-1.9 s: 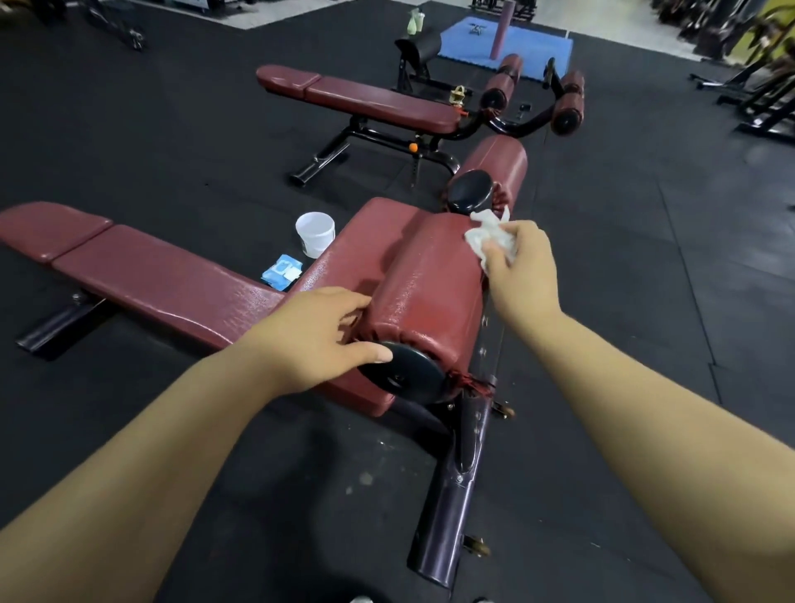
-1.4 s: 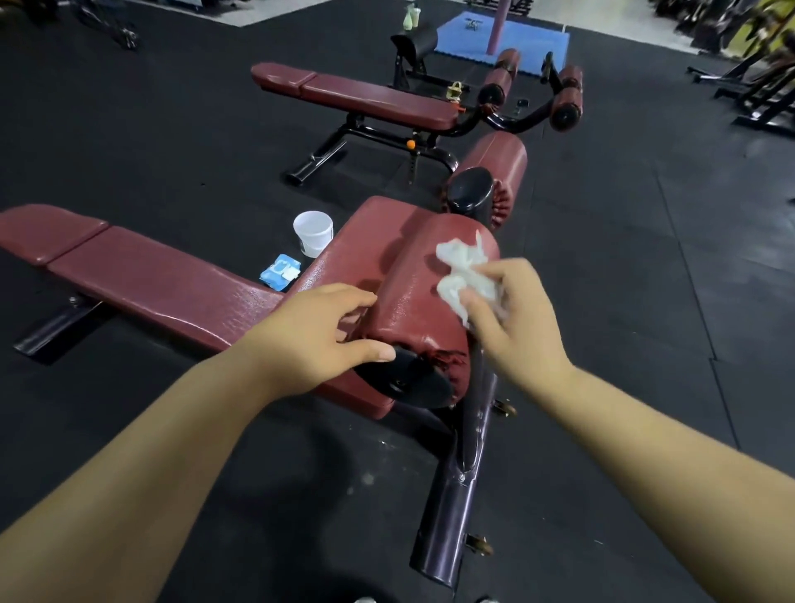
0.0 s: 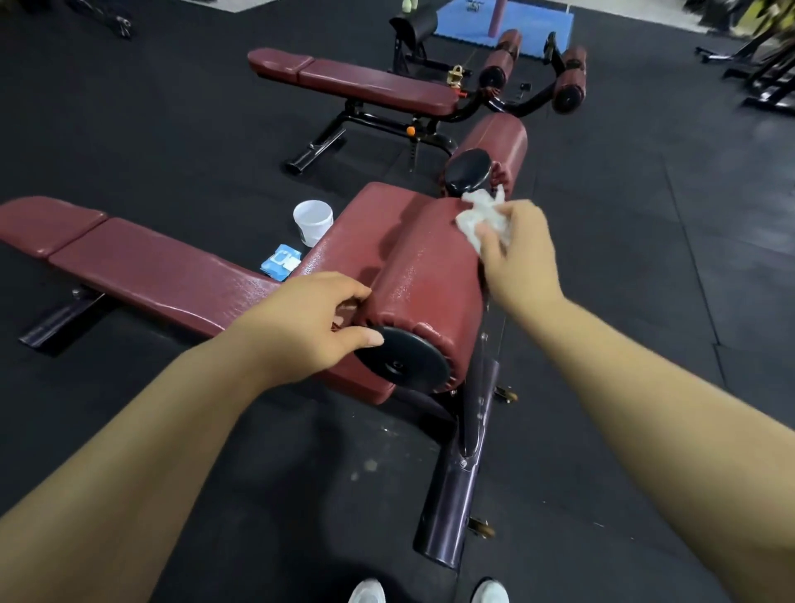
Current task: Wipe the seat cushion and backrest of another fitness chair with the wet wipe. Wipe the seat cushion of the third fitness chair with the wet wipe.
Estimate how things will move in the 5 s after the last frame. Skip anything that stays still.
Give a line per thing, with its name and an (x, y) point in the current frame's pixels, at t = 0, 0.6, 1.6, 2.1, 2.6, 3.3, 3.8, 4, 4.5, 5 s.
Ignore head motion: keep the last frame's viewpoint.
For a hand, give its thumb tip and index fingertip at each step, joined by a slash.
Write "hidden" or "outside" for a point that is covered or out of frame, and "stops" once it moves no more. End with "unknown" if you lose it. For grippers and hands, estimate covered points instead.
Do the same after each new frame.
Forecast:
white wet wipe: (482, 219) (481, 277) (318, 433) outside hidden hidden hidden hidden hidden hidden
dark red padded leg roller: (425, 288) (429, 292) (453, 361) hidden hidden hidden hidden hidden hidden hidden
left hand: (383, 332)/(381, 285) (402, 336)/(389, 278) outside unknown
right hand: (481, 227)/(489, 219) (479, 288)/(487, 281) (264, 432)/(241, 404) outside unknown

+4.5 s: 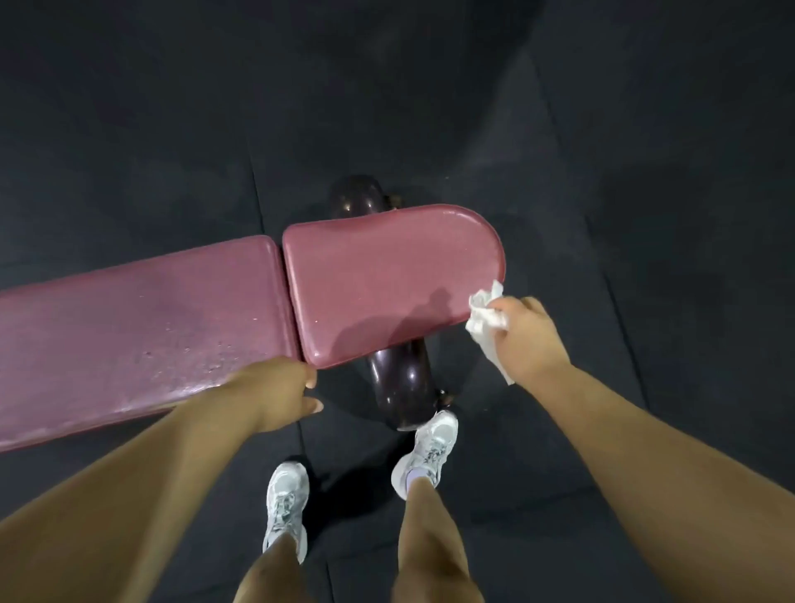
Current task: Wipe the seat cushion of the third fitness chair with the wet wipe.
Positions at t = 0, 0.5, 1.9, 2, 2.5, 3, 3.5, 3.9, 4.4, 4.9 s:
white wet wipe: (487, 323) (492, 248) (465, 213) (440, 223) (439, 207) (388, 207) (337, 209) (296, 282) (303, 297) (454, 267)
left hand: (320, 410)/(310, 389) (373, 315)/(365, 287) (345, 302)/(351, 256) (338, 300)/(339, 253) (318, 299)/(315, 245) (283, 297)/(271, 248) (276, 299)/(271, 244) (276, 299)/(271, 246) (277, 300)/(269, 247) (324, 309)/(316, 268)
right hand: (492, 323)/(488, 309) (472, 264)/(484, 248) (461, 225)/(459, 208) (430, 235)/(430, 210) (434, 220)/(433, 218) (396, 224)/(390, 208) (336, 220)/(335, 211) (313, 291)/(297, 287) (311, 318)/(297, 303) (438, 290)/(449, 261)

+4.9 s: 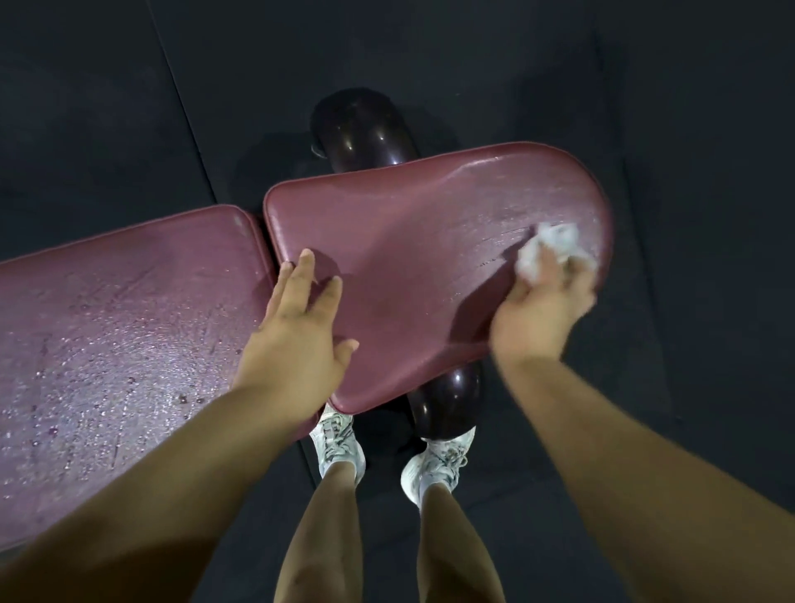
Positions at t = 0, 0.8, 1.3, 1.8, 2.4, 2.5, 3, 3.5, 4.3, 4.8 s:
white wet wipe: (551, 250) (515, 300) (463, 350) (360, 336) (300, 321) (306, 306) (264, 235) (151, 326) (163, 203) outside
left hand: (359, 333)/(334, 263) (365, 347)/(334, 283) (379, 414)/(363, 362) (148, 492)/(135, 432) (120, 473)/(110, 406) (116, 475)/(110, 405) (61, 450)/(51, 385) (49, 433)/(1, 347) (33, 428)/outside outside
right hand: (526, 287)/(540, 239) (545, 339)/(512, 305) (459, 385)/(438, 367) (347, 361)/(352, 327) (309, 360)/(293, 332) (303, 348)/(305, 308) (266, 263)/(258, 232) (151, 331)/(150, 317) (162, 246)/(171, 204) outside

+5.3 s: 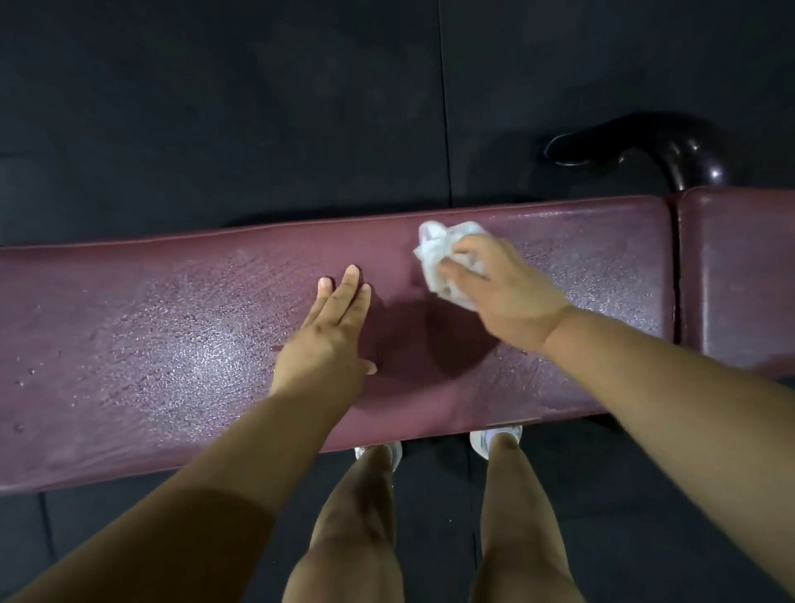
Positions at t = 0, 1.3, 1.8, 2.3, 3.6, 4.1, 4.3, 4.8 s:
white wet wipe: (447, 259) (556, 369) (431, 397) (337, 395) (321, 268) (242, 280) (344, 211) (217, 291)
left hand: (375, 359)/(367, 274) (372, 425)/(366, 358) (353, 423)/(357, 361) (279, 420)/(278, 349) (193, 377)/(175, 291) (189, 376)/(166, 285) (188, 376)/(167, 286) (114, 423)/(88, 329)
right hand: (452, 269)/(443, 283) (539, 375)/(537, 378) (428, 415)/(423, 401) (341, 426)/(325, 402) (307, 311)/(322, 307) (230, 311)/(226, 298) (344, 248)/(333, 224) (210, 331)/(221, 319)

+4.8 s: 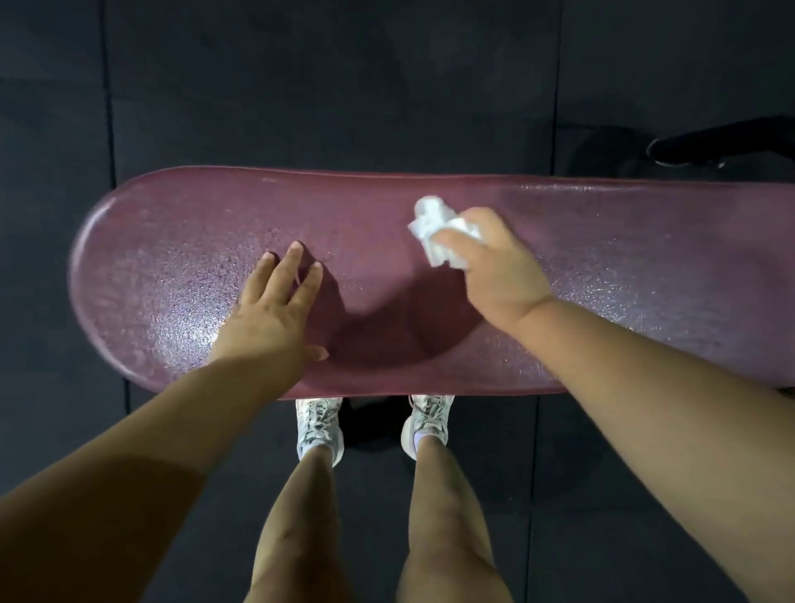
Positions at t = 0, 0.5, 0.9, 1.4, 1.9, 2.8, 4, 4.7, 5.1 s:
white wet wipe: (441, 231) (376, 324) (404, 336) (472, 355) (406, 326) (310, 307) (354, 183) (206, 185) (198, 165)
left hand: (329, 346)/(315, 254) (330, 346)/(317, 258) (332, 346)/(317, 262) (298, 374)/(292, 316) (259, 380)/(266, 327) (201, 335)/(203, 279) (142, 318)/(123, 245) (109, 323)/(76, 251) (93, 325)/(71, 263)
right hand: (430, 268)/(435, 259) (370, 358)/(375, 347) (396, 380)/(387, 346) (442, 396)/(454, 356) (404, 360)/(401, 335) (305, 326)/(316, 323) (352, 203)/(356, 177) (196, 216)/(188, 198) (202, 184)/(203, 155)

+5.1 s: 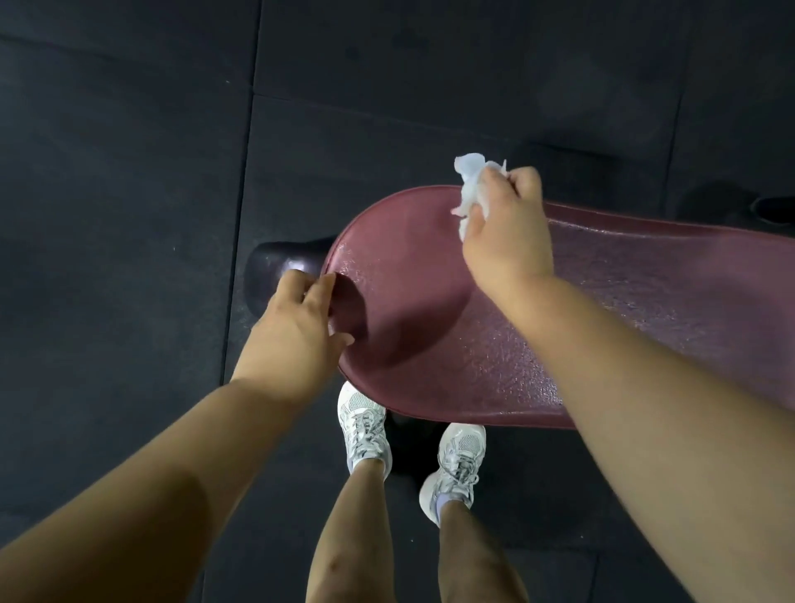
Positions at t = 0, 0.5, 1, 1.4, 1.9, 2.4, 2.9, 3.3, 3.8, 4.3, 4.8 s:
white wet wipe: (475, 188) (398, 228) (397, 212) (334, 302) (349, 330) (398, 326) (442, 349) (504, 397) (622, 551) outside outside
left hand: (352, 332)/(332, 267) (302, 350)/(295, 310) (305, 349)/(297, 304) (283, 349)/(281, 314) (287, 347)/(286, 316) (347, 329)/(335, 264) (352, 340)/(339, 282) (364, 393)/(366, 339) (429, 601)/(415, 511) outside unknown
right hand: (479, 207)/(478, 179) (409, 239)/(390, 225) (405, 232)/(390, 201) (342, 329)/(331, 317) (359, 347)/(343, 333) (401, 347)/(393, 311) (446, 375)/(442, 340) (510, 434)/(498, 403) (662, 568)/(623, 523) outside unknown

